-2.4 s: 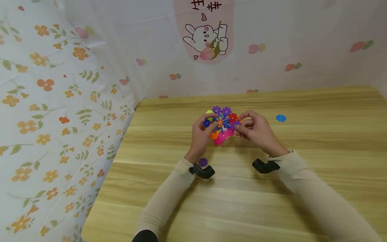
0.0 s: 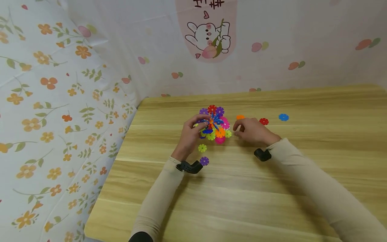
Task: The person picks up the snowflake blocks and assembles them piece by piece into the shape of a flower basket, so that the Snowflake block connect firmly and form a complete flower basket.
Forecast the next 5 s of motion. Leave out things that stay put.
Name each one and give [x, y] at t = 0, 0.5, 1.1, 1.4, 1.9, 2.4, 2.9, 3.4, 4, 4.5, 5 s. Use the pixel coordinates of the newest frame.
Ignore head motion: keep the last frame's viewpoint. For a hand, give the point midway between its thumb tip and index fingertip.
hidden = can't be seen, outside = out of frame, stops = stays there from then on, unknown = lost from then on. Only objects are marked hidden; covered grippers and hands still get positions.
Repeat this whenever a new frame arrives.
multicolored snowflake block basket: [213, 123] [217, 124] [220, 124] [223, 124] [226, 127] [225, 128] [223, 128] [212, 118] [216, 119] [225, 121] [226, 123]
pink snowflake block: [226, 126] [231, 125] [239, 125] [241, 121] [238, 126] [236, 129] [233, 131] [224, 117] [228, 118] [237, 121] [239, 123]
pink snowflake block: [220, 140] [220, 140] [220, 140] [220, 140] [220, 140] [220, 140] [220, 140] [213, 144] [225, 143] [236, 129] [236, 130]
left hand: [211, 120] [215, 118] [218, 120] [222, 120] [226, 124] [225, 126] [223, 126] [208, 113] [213, 115] [223, 119] [228, 125]
right hand: [236, 131] [222, 135] [242, 123] [245, 119] [242, 125] [240, 128] [237, 127] [220, 145] [232, 141] [242, 125] [244, 126]

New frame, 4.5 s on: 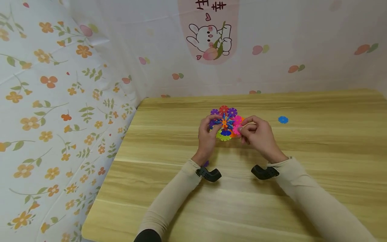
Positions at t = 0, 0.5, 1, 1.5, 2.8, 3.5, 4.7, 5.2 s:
multicolored snowflake block basket: [225, 123] [227, 124] [225, 121] [222, 121] [235, 128] [250, 131] [309, 143] [309, 143]
pink snowflake block: [238, 123] [239, 125] [236, 123] [234, 123] [245, 127] [264, 135] [326, 145] [326, 145]
pink snowflake block: [238, 130] [237, 132] [235, 130] [232, 131] [241, 132] [259, 139] [321, 150] [321, 150]
left hand: [224, 120] [228, 126] [225, 126] [222, 127] [229, 120] [249, 128] [230, 148] [211, 165]
right hand: [242, 127] [244, 128] [242, 126] [239, 128] [242, 122] [260, 129] [315, 120] [286, 120]

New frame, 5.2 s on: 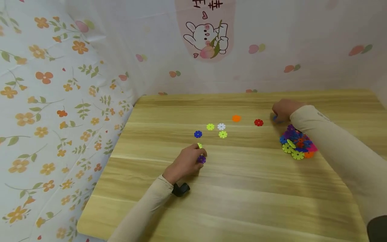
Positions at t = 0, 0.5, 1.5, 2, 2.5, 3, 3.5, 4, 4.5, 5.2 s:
purple snowflake block: [202, 159] [201, 157] [232, 137] [233, 136] [232, 137] [217, 125] [220, 123] [217, 126] [218, 128] [210, 133]
light blue snowflake block: [275, 117] [278, 116] [241, 136] [241, 135] [239, 139] [225, 125] [226, 126] [225, 127] [226, 130] [215, 130]
yellow-green snowflake block: [223, 134] [223, 134] [223, 134] [223, 134] [223, 134] [223, 134] [225, 134] [238, 125] [233, 129] [223, 128]
left hand: [206, 163] [207, 162] [237, 135] [236, 135] [236, 139] [224, 125] [223, 124] [221, 129] [223, 131] [225, 131]
right hand: [280, 119] [282, 116] [245, 138] [246, 135] [241, 136] [232, 127] [228, 135] [241, 126] [237, 130] [237, 118]

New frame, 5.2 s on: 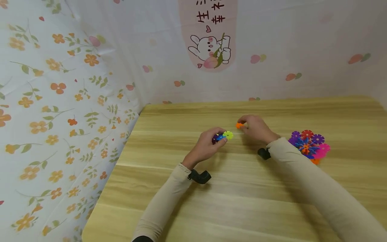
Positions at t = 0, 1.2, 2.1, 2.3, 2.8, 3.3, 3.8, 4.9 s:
purple snowflake block: [215, 140] [217, 139] [217, 141] [218, 142] [215, 143] hidden hidden [219, 158]
light blue snowflake block: [220, 137] [222, 136] [223, 137] [223, 138] [222, 140] [220, 142] [219, 144] [221, 153]
yellow-green snowflake block: [228, 135] [232, 135] [232, 136] [233, 137] [227, 138] [223, 140] stops
orange snowflake block: [239, 125] [239, 141] [239, 139] [238, 140] [234, 141] stops
red snowflake block: [263, 129] [263, 129] [263, 129] [263, 129] [256, 133] [249, 137] [242, 140] [241, 139]
left hand: [230, 137] [233, 136] [234, 136] [235, 138] [230, 140] [234, 139] [238, 143] [235, 141]
right hand: [241, 125] [240, 138] [241, 137] [241, 138] [250, 132] [263, 135] [247, 141] [244, 138]

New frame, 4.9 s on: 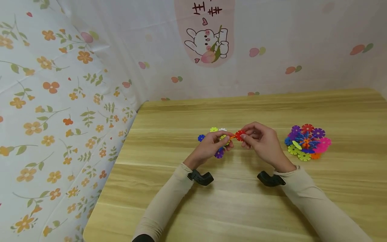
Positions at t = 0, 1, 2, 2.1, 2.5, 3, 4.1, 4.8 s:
light blue snowflake block: [221, 149] [209, 138] hidden hidden hidden hidden hidden hidden
yellow-green snowflake block: [224, 139] [213, 134] [212, 134] [212, 134] [213, 135] [212, 137] [193, 133] hidden
orange snowflake block: [232, 137] [221, 133] [220, 132] [221, 133] [223, 138] [220, 140] [196, 130] [209, 134]
red snowflake block: [240, 135] [229, 131] [228, 131] [229, 131] [230, 133] [226, 135] [203, 125] [215, 131]
white snowflake block: [223, 130] hidden [238, 135] [238, 135] [237, 135] [233, 137] [212, 128] [223, 133]
yellow-green snowflake block: hidden hidden hidden hidden hidden hidden [212, 151] [232, 135]
left hand: [235, 137] [227, 132] [228, 131] [229, 131] [230, 132] [227, 136] [210, 126] [226, 135]
right hand: [244, 134] [227, 133] [241, 133] [240, 132] [239, 133] [236, 136] [215, 150] [235, 134]

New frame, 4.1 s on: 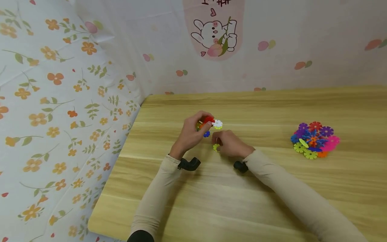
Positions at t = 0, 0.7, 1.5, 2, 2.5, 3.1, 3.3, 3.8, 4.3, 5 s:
purple snowflake block: hidden hidden hidden hidden [199, 141] [206, 144] [209, 146] [214, 148] [218, 155] [197, 145]
light blue snowflake block: hidden hidden hidden hidden hidden hidden hidden hidden [215, 150] [195, 142]
yellow-green snowflake block: [198, 128] hidden hidden hidden hidden hidden hidden hidden [214, 144] hidden
orange snowflake block: [201, 125] [214, 130] [214, 132] [206, 129] [199, 127] [205, 128] hidden hidden hidden hidden
red snowflake block: [209, 120] [220, 127] [220, 128] [211, 125] [202, 123] [208, 124] [212, 125] [215, 125] [216, 125] [195, 122]
white snowflake block: [217, 124] [228, 129] [228, 130] [218, 127] [210, 121] [216, 124] [220, 124] hidden hidden hidden
yellow-green snowflake block: [216, 147] [238, 131] [237, 131] [227, 127] [217, 121] [223, 122] [227, 122] [230, 121] [232, 122] [211, 117]
yellow-green snowflake block: hidden hidden hidden hidden hidden [233, 134] [237, 126] [238, 124] [239, 124] [217, 121]
left hand: [216, 121] [231, 130] [232, 131] [221, 127] [216, 122] [223, 123] [228, 122] [232, 119] [232, 120] [213, 117]
right hand: [219, 146] [241, 131] [241, 131] [230, 129] [222, 127] [236, 133] [241, 128] [243, 125] [243, 127] [225, 130]

